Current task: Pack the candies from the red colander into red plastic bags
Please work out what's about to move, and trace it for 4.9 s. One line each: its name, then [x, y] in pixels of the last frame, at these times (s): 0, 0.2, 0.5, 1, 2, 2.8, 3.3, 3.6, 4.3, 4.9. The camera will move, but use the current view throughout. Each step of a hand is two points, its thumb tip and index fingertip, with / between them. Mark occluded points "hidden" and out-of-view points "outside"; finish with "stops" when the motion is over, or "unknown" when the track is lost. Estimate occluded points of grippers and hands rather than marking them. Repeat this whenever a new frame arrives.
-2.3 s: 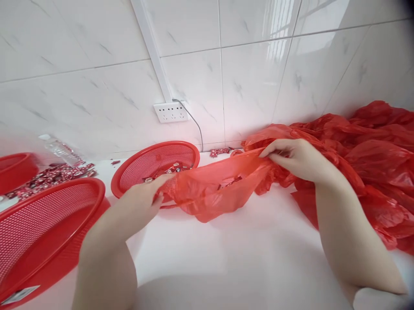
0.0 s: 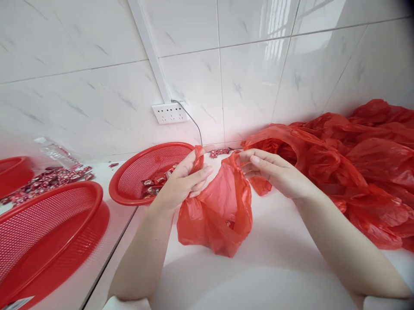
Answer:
red plastic bag with candies: [217, 215] [214, 211] [213, 209] [212, 204] [211, 203] [236, 225] [218, 205] [218, 201] [232, 211] [234, 179]
left hand: [214, 168]/[213, 148] [210, 166]/[210, 148] [205, 164]/[203, 144] [201, 164]/[202, 145] [200, 167]/[203, 148] [247, 185]/[251, 210] [222, 162]/[235, 168] [219, 163]/[219, 174] [208, 161]/[223, 181] [185, 145]/[181, 169]
right hand: [250, 160]/[236, 158] [257, 170]/[237, 161] [264, 182]/[259, 186] [273, 181]/[264, 191] [265, 170]/[262, 171] [250, 186]/[235, 170] [262, 179]/[259, 181] [254, 189]/[249, 192] [239, 170]/[239, 179] [280, 139]/[288, 155]

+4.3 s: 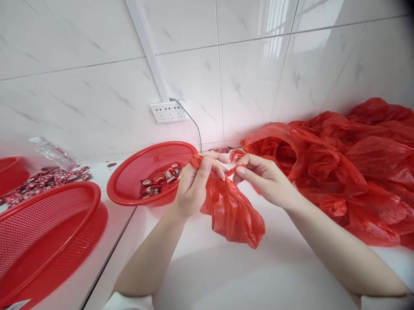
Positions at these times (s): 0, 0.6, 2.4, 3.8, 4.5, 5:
red plastic bag with candies: [233, 211] [235, 178] outside outside stops
red plastic bag: [255, 182] [255, 182] [255, 182] [244, 160] [244, 188] [237, 188]
left hand: [208, 160]/[223, 181] [184, 143]/[180, 168] [188, 169]/[184, 168] [194, 157]/[195, 145] [228, 199]/[231, 195] [228, 206]/[227, 216]
right hand: [239, 169]/[239, 178] [280, 138]/[288, 154] [383, 120]/[368, 121] [254, 154]/[250, 148] [254, 157]/[246, 154] [238, 190]/[238, 196]

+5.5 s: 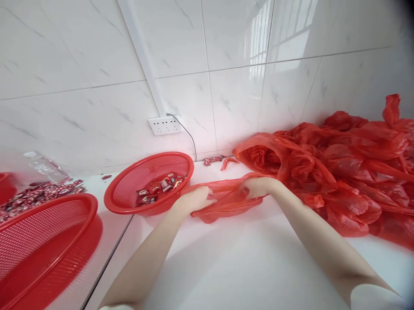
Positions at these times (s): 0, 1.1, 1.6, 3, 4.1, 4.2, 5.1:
red plastic bag: [226, 198] [216, 209] [214, 207] [219, 204] [224, 193] stops
dark red wrapped candies: hidden hidden hidden [159, 194] [211, 200] hidden hidden
left hand: [211, 203]/[211, 202] [215, 217]/[200, 196] [165, 173]/[162, 169] [156, 204]/[158, 198] [221, 201]/[213, 208] [218, 205]/[213, 207] [165, 196]/[158, 192]
right hand: [249, 198]/[240, 196] [233, 219]/[221, 193] [219, 191]/[217, 190] [210, 217]/[212, 220] [218, 195]/[214, 195] [216, 201]/[212, 199] [216, 202]/[210, 197]

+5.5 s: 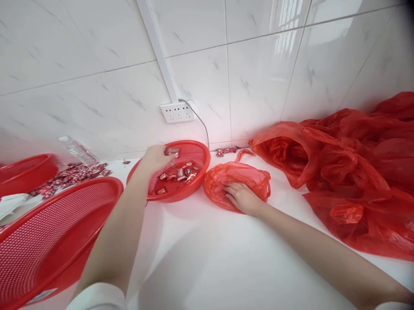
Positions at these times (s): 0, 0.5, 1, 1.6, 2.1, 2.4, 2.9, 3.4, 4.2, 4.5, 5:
red and white wrapped candies: [171, 152] [221, 175] [218, 176] [231, 173] [230, 178] [233, 176] [231, 179] [244, 167] [230, 181] stops
red and gold wrapped candies: hidden hidden hidden hidden hidden hidden hidden hidden hidden [180, 181] [171, 183]
left hand: [180, 157]/[177, 158] [224, 177]/[223, 176] [220, 177]/[220, 175] [230, 186]/[227, 173] [225, 179]/[226, 182] [228, 181]/[227, 185] [230, 181]/[230, 185] [234, 188]/[231, 199] [197, 139]/[193, 147] [186, 189]/[184, 181] [177, 184]/[173, 180]
right hand: [227, 195]/[222, 190] [226, 198]/[226, 192] [234, 183]/[231, 179] [234, 179]/[239, 176] [228, 185]/[229, 185] [231, 182]/[230, 183] [234, 176]/[233, 185] [245, 172]/[246, 178] [235, 185]/[231, 178] stops

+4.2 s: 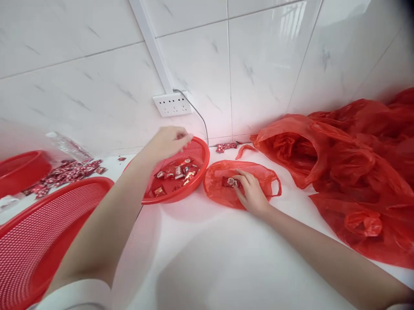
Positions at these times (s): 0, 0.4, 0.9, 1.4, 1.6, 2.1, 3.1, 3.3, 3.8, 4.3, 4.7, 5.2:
red and gold wrapped candies: hidden [176, 181] [166, 183] [211, 185] [234, 185] [231, 184] [228, 188] [229, 188] [228, 182] [229, 183] [233, 190] [232, 191]
left hand: [193, 137]/[188, 146] [183, 190]/[180, 181] [173, 184]/[169, 180] unknown
right hand: [236, 186]/[231, 178] [236, 186]/[231, 180] [236, 187]/[230, 180] [238, 182]/[232, 179] [243, 179]/[233, 182] [235, 180]/[238, 188] [232, 184]/[231, 191] [233, 183]/[232, 193] [234, 181]/[233, 191] [234, 182]/[236, 193] [235, 181]/[233, 192] [233, 183]/[238, 193]

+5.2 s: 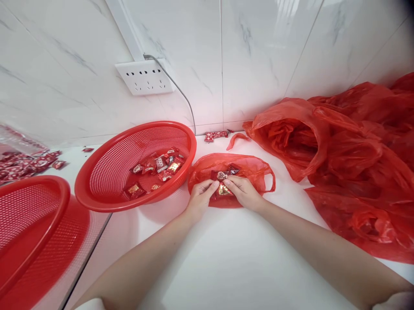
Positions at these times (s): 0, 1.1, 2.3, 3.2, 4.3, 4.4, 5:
red plastic bag: [230, 179] [230, 179] [213, 186] [222, 197] [226, 207] [226, 227] hidden
red and gold wrapped candies: [223, 189] [222, 178] [215, 187] [217, 201] hidden hidden hidden
left hand: [220, 183]/[221, 191] [220, 183]/[220, 176] unknown
right hand: [224, 181]/[230, 191] [225, 179]/[226, 180] [226, 187]/[223, 189] [255, 171]/[253, 180] [316, 153]/[323, 129] [301, 161]/[303, 128] unknown

